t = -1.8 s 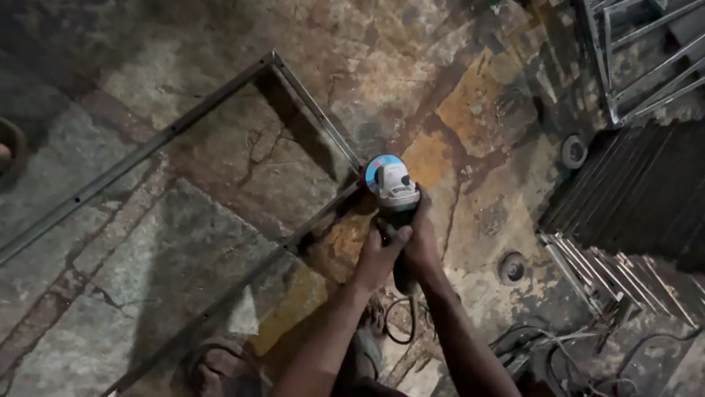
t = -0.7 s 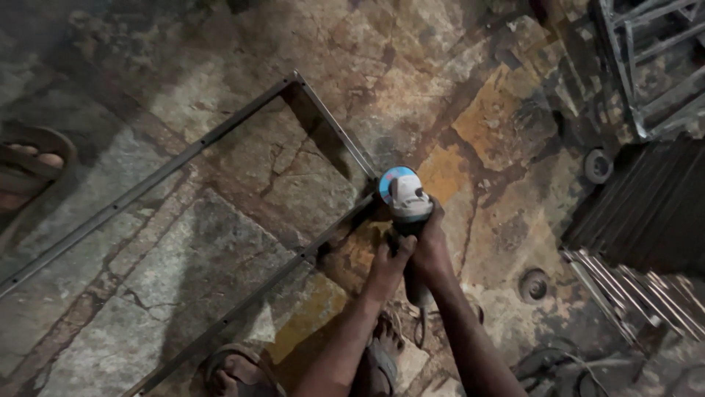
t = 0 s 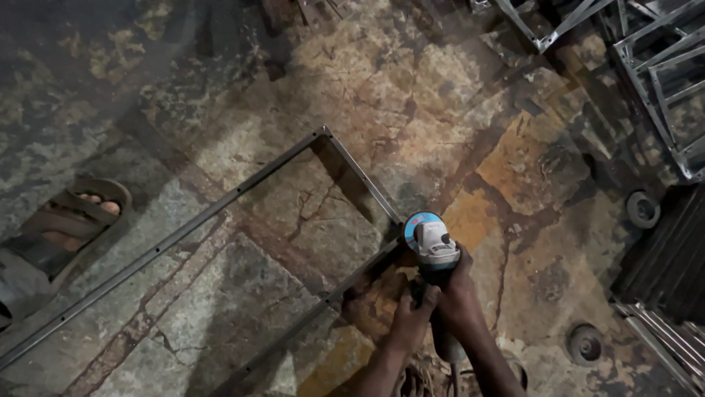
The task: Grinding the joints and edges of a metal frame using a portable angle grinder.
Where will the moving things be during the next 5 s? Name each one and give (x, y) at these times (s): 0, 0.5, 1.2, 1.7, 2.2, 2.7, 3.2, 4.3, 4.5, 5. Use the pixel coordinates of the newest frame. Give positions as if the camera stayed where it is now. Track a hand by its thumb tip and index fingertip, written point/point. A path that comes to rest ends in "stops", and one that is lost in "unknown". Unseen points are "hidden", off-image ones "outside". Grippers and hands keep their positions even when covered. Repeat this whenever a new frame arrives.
angle grinder with blue disc: (437, 267) (435, 260) (439, 263) (438, 263) (437, 257) (443, 252) (440, 253) (413, 248) (422, 251) (436, 256)
rectangular metal frame: (209, 289) (209, 289) (209, 289) (209, 289) (209, 289) (209, 289) (244, 276) (220, 309) (234, 297) (247, 311)
left hand: (435, 289)/(434, 277) (434, 284)/(436, 276) (429, 290)/(426, 281) (427, 288)/(415, 275) (421, 289)/(422, 280) (347, 286)/(337, 268) (324, 294)/(328, 268) (329, 292)/(319, 284) (324, 287)/(324, 270) (329, 289)/(328, 278)
right hand: (425, 278)/(459, 243) (421, 270)/(455, 235) (425, 275)/(459, 238) (426, 273)/(457, 236) (423, 271)/(458, 233) (427, 262)/(463, 228) (425, 267)/(460, 229) (401, 261)/(428, 222) (409, 265)/(440, 224) (422, 260)/(455, 227)

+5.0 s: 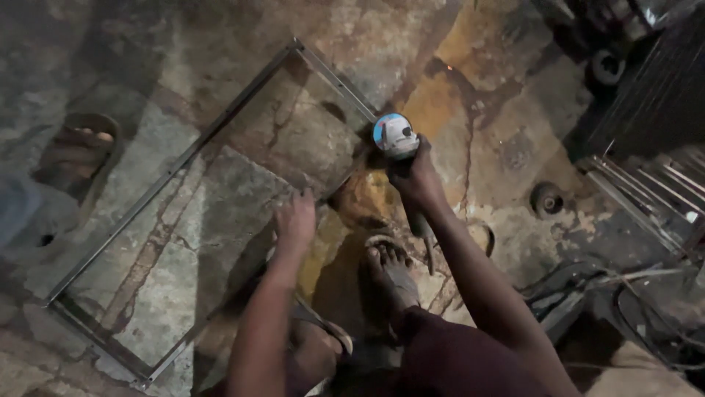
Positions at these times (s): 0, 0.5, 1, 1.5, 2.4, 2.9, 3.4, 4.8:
angle grinder with blue disc: (403, 163) (418, 173) (418, 164) (413, 157) (437, 165) (406, 171) (398, 171) (395, 165)
rectangular metal frame: (215, 215) (230, 214) (220, 196) (229, 168) stops
left hand: (305, 204)/(305, 195) (301, 225)/(300, 195) (303, 210)/(305, 209) (363, 217)/(352, 205) (423, 234)/(418, 214) (414, 180)/(420, 180) (406, 183)/(413, 182) (411, 180)/(416, 176)
right hand: (389, 168)/(422, 133) (404, 180)/(440, 141) (402, 175)/(438, 138) (402, 164)/(431, 132) (424, 159)/(446, 143) (390, 176)/(425, 145) (389, 182)/(411, 142) (387, 175)/(402, 134)

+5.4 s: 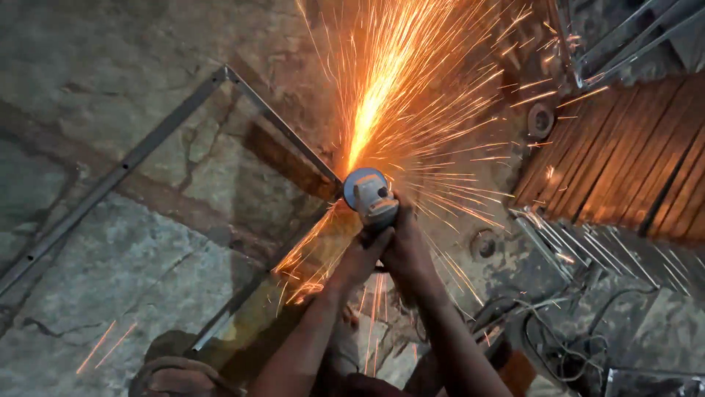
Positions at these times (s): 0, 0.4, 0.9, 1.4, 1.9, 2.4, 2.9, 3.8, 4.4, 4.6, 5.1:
angle grinder with blue disc: (377, 215) (376, 211) (378, 213) (378, 214) (380, 221) (382, 226) (378, 219) (385, 218) (375, 195) (380, 193) (369, 188)
left hand: (389, 233)/(389, 224) (386, 230)/(390, 224) (387, 228)/(392, 224) (389, 232)/(395, 230) (391, 237)/(395, 230) (392, 238)/(395, 236) (388, 233)/(393, 226) (398, 229)/(401, 217) (391, 210)/(396, 199) (399, 212)/(402, 202) (391, 202)/(397, 196)
right hand: (374, 232)/(398, 193) (373, 232)/(392, 189) (372, 223)/(382, 192) (369, 236)/(388, 191) (366, 241)/(390, 196) (366, 247)/(396, 202) (366, 236)/(391, 191) (367, 232)/(396, 191) (366, 214)/(388, 168) (374, 213)/(391, 167) (364, 216)/(378, 159)

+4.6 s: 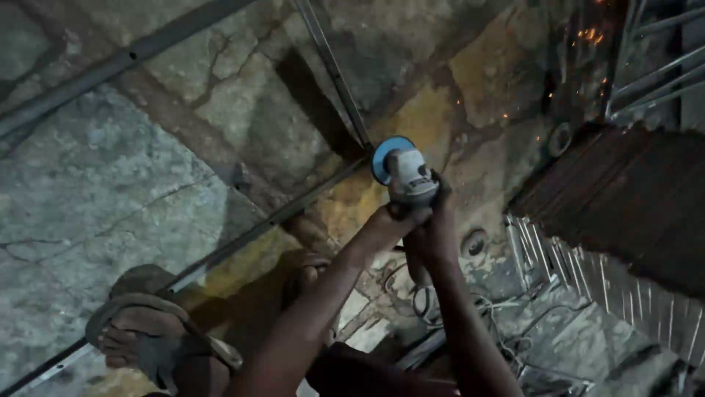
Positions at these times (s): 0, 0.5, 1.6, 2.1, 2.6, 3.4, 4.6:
angle grinder with blue disc: (413, 194) (405, 186) (407, 192) (405, 187) (410, 188) (404, 176) (409, 176)
left hand: (426, 216)/(424, 209) (421, 205)/(423, 201) (416, 204)/(423, 207) (415, 206)/(421, 205) (418, 199)/(421, 199) (415, 195)/(413, 186) (418, 187)/(413, 186)
right hand: (404, 211)/(437, 173) (394, 211)/(430, 161) (392, 212)/(431, 165) (394, 211)/(429, 165) (398, 211)/(436, 165) (392, 191)/(432, 153) (390, 192)/(429, 154)

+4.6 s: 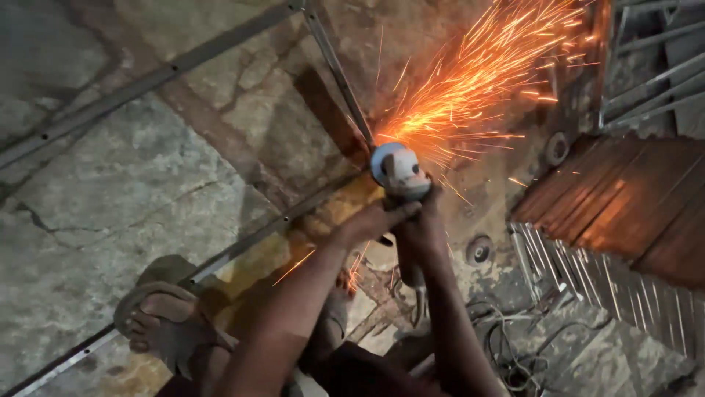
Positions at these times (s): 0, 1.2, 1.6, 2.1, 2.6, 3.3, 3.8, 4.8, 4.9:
angle grinder with blue disc: (405, 195) (404, 186) (404, 181) (407, 178) (409, 141) (416, 166) (409, 167) (454, 241) (448, 243)
rectangular metal frame: (182, 160) (182, 160) (182, 160) (182, 160) (182, 160) (182, 160) (182, 160) (182, 160) (206, 189)
left hand: (414, 206)/(410, 206) (412, 204)/(415, 198) (411, 200)/(417, 200) (416, 193)/(414, 191) (420, 162)/(409, 147) (429, 182)/(423, 161) (420, 182)/(404, 160) (257, 219)/(269, 181) (265, 223)/(280, 195)
right hand: (386, 210)/(423, 174) (397, 204)/(427, 162) (395, 202)/(427, 157) (398, 196)/(435, 158) (397, 161)/(447, 117) (402, 184)/(452, 138) (397, 184)/(446, 143) (454, 242)/(470, 228) (449, 243)/(466, 227)

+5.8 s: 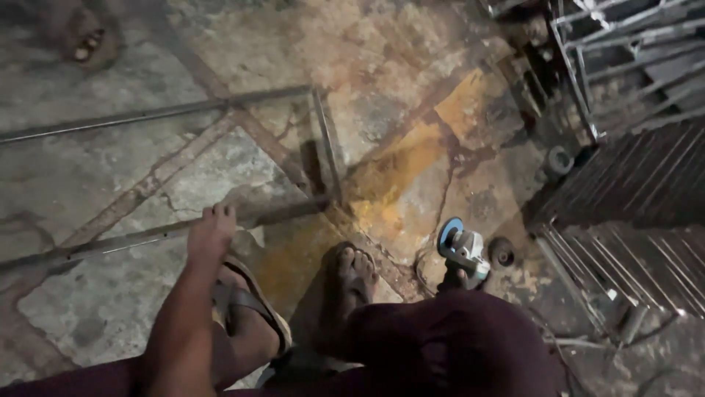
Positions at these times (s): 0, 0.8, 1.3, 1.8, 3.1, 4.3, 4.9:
angle grinder with blue disc: (464, 260) (423, 217) (404, 178) (374, 162) (364, 160) stops
rectangular metal frame: (160, 176) (167, 222) (237, 195) stops
left hand: (229, 225)/(230, 210) (228, 169)/(232, 161) (330, 221)/(317, 223) (391, 179)/(391, 185) (378, 175)/(379, 171) (379, 176)/(383, 172) (378, 174)/(386, 176)
right hand: (465, 265)/(483, 252) (414, 219)/(434, 192) (392, 187)/(416, 153) (368, 175)/(385, 132) (360, 175)/(368, 132) (361, 170)/(363, 133) (357, 171)/(364, 127)

